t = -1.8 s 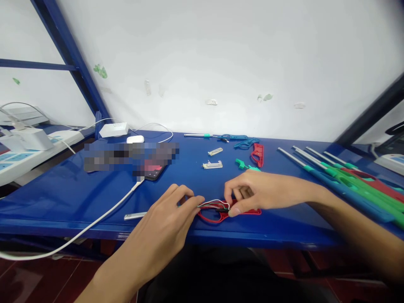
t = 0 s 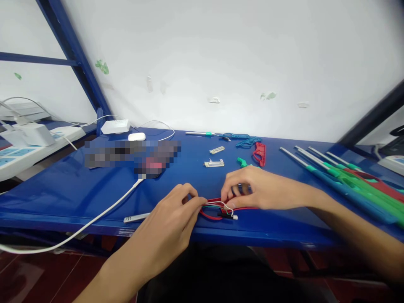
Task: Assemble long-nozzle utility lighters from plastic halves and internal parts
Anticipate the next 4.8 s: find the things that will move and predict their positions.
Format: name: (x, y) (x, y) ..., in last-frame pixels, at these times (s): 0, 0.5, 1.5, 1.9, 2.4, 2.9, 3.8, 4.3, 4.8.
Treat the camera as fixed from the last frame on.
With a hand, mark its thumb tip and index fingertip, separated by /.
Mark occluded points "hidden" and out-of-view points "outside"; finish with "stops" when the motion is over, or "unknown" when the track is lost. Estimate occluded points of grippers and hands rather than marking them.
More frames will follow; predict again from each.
right hand: (225, 211)/(226, 208) (224, 201)/(227, 207) (226, 196)/(227, 201) (221, 196)/(226, 206) (231, 218)/(239, 213) (229, 210)/(242, 207) (223, 201)/(239, 206) (224, 198)/(239, 205) (229, 207)/(239, 206)

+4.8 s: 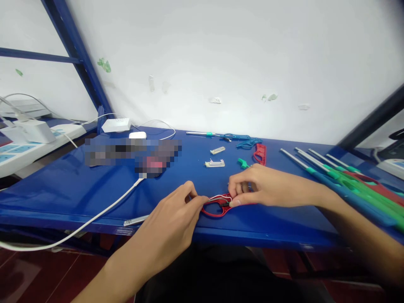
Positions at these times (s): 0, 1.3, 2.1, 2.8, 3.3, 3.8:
red lighter half with metal nozzle and wiring: (225, 204) (225, 203) (227, 200) (226, 206) (224, 203) (217, 200)
green plastic trigger piece: (242, 162) (242, 162) (237, 160) (215, 193) (198, 181) (197, 175)
left hand: (195, 206)/(211, 201) (192, 206)/(211, 201) (197, 198)/(210, 196) (201, 199)/(217, 183) (190, 196)/(203, 181) (187, 192)/(200, 176)
right hand: (230, 207)/(240, 206) (225, 165)/(220, 162) (235, 163)/(237, 163) (218, 197)/(211, 180) (230, 205)/(230, 201) (217, 200)/(223, 203)

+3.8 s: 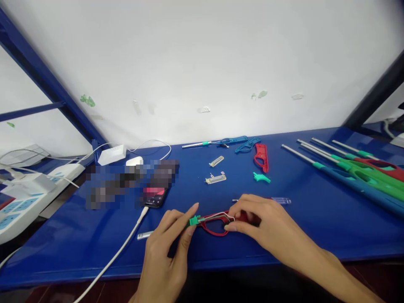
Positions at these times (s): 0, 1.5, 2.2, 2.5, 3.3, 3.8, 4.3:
red lighter half with metal nozzle and wiring: (225, 221) (227, 226) (228, 222) (227, 223) (229, 229) stops
green plastic trigger piece: (195, 221) (198, 227) (207, 227) (208, 227) (218, 234) (222, 236) (223, 237)
left hand: (192, 224)/(202, 203) (188, 218)/(198, 215) (191, 219)/(198, 208) (192, 221)/(201, 208) (201, 222)/(209, 220) (206, 225)/(215, 221) (205, 224)/(212, 228)
right hand: (224, 222)/(231, 223) (231, 213)/(228, 216) (238, 214)/(226, 220) (238, 215)/(226, 221) (235, 219)/(228, 225) (233, 224)/(231, 227) (232, 228)/(228, 228)

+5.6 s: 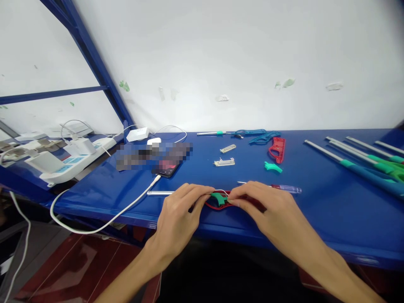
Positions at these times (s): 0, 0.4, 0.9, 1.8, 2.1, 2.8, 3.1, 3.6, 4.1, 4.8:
left hand: (208, 194)/(215, 191) (207, 193)/(215, 194) (207, 193)/(215, 192) (202, 188)/(215, 192) (201, 188)/(215, 193) (203, 186)/(215, 186) (205, 187)/(211, 187) (199, 185)/(207, 189) (198, 187)/(207, 191) (194, 188)/(207, 192)
right hand: (235, 198)/(230, 202) (233, 198)/(228, 202) (235, 199)/(219, 197) (239, 200)/(217, 195) (240, 199)/(217, 196) (240, 199)/(217, 192) stops

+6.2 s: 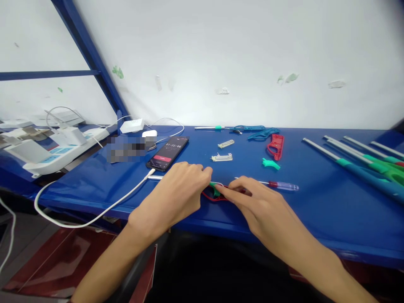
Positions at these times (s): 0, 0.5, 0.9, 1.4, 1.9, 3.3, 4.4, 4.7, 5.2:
left hand: (189, 179)/(198, 190) (189, 180)/(198, 191) (189, 180)/(199, 189) (196, 185)/(212, 184) (199, 183)/(216, 189) (197, 184)/(212, 192) stops
right hand: (236, 197)/(214, 187) (237, 195)/(214, 188) (237, 196)/(215, 188) (235, 197)/(215, 187) (235, 189)/(226, 185) (236, 188)/(228, 198) (230, 185)/(228, 194) (229, 185)/(228, 194) (226, 189)/(229, 194)

